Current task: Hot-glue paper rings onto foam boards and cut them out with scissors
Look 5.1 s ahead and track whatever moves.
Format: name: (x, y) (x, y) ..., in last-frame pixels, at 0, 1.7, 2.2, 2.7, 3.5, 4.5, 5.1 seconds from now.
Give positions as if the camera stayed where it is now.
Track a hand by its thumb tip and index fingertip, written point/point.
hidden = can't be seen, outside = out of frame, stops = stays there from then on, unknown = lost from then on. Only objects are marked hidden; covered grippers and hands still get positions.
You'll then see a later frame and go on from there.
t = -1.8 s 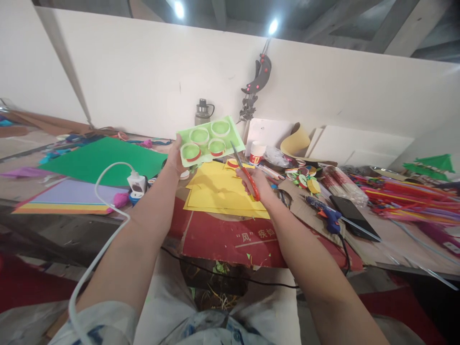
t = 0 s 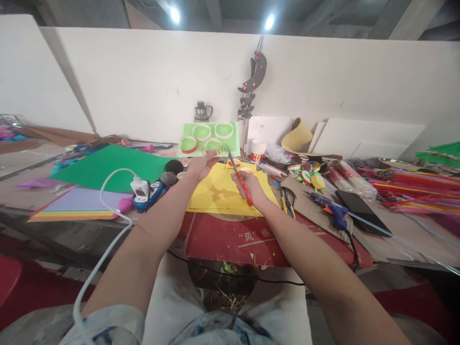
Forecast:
red-handled scissors: (239, 178) (239, 176) (240, 176) (241, 176) (242, 175) (251, 177) (244, 177)
light green foam board with paper rings: (209, 140) (213, 138) (216, 138) (219, 139) (221, 139) (231, 140) (225, 146)
left hand: (218, 150)/(213, 150) (208, 139)/(209, 141) (209, 142)/(212, 143) (212, 143)/(216, 145) (215, 146)/(219, 145) (212, 143)/(229, 158) (199, 140)/(209, 145)
right hand: (229, 173)/(233, 182) (230, 174)/(238, 182) (231, 174)/(239, 182) (231, 174)/(240, 181) (231, 172)/(238, 180) (236, 170)/(241, 176) (229, 175)/(239, 179)

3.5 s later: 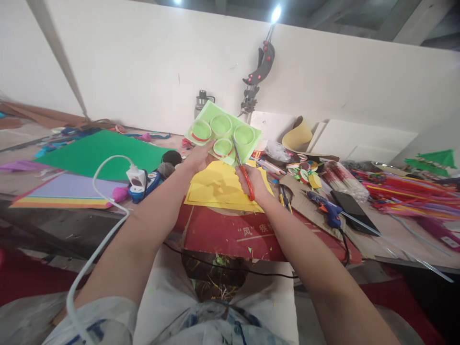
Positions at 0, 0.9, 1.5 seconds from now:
red-handled scissors: (243, 170) (252, 172) (245, 173)
light green foam board with paper rings: (224, 132) (234, 134) (226, 139)
left hand: (217, 138)/(220, 138) (214, 136)/(230, 152) (200, 131)/(210, 137)

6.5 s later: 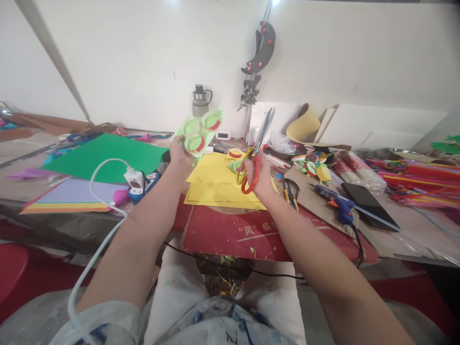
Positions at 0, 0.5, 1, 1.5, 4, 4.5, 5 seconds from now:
red-handled scissors: (255, 156) (244, 167) (238, 170) (238, 168) hidden (249, 166) (240, 169)
light green foam board with paper rings: hidden hidden hidden (216, 129) (240, 146) (221, 139) (210, 127)
right hand: (241, 157)/(245, 153) (235, 164)/(236, 162) (228, 169)/(231, 173) (224, 168)/(234, 175) unknown

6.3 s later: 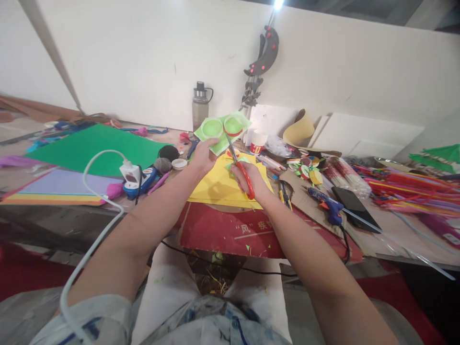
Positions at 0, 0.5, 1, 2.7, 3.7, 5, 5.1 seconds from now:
light green foam board with paper rings: (221, 130) (224, 132) (225, 133) (229, 134) (227, 139) stops
left hand: (220, 140)/(218, 135) (226, 141)/(223, 132) (226, 142)/(222, 130) (211, 125)/(213, 131) (214, 129)/(213, 135) stops
right hand: (227, 166)/(235, 173) (226, 164)/(236, 171) (231, 164)/(238, 172) (231, 162)/(237, 168) (236, 163)/(240, 171) unknown

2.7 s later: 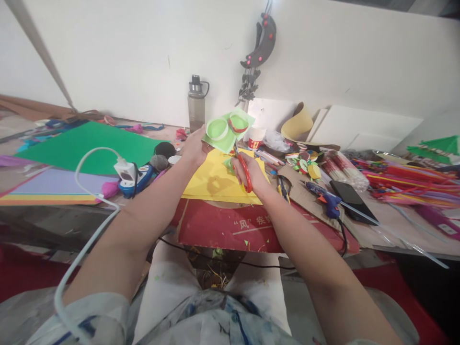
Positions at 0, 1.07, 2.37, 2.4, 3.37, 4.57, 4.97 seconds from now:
red-handled scissors: (241, 163) (244, 162) (240, 163) (240, 163) hidden (249, 154) (259, 148)
light green foam board with paper rings: (226, 129) (224, 134) (223, 134) (225, 135) (225, 136) (213, 135) (228, 138)
left hand: (207, 120)/(209, 126) (210, 125)/(209, 131) (208, 124)/(211, 128) (210, 125)/(212, 128) (210, 127)/(215, 129) (200, 126)/(206, 125) (213, 128)/(215, 127)

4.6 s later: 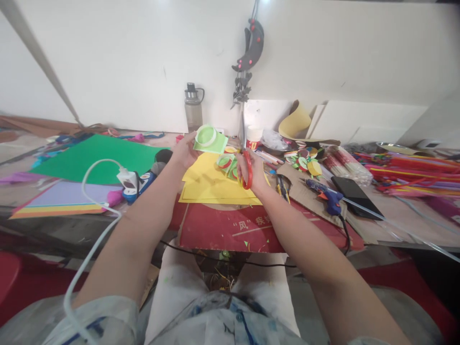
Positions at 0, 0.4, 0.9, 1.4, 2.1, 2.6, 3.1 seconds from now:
red-handled scissors: (245, 156) (254, 150) (255, 149) (253, 151) (247, 154) (241, 159) (242, 160)
light green foam board with paper rings: (210, 140) (223, 142) (224, 143) (224, 141) (216, 139) (219, 137) (223, 139)
left hand: (197, 132)/(203, 130) (209, 133)/(211, 132) (210, 131)/(218, 134) (223, 140)/(223, 133) (212, 132)/(213, 128) (216, 133)/(218, 127) (222, 135)/(222, 133)
right hand: (234, 153)/(238, 156) (241, 144)/(247, 148) (236, 146)/(248, 148) (233, 146)/(245, 148) (232, 148)/(240, 152) (224, 150)/(232, 163) (227, 150)/(234, 163)

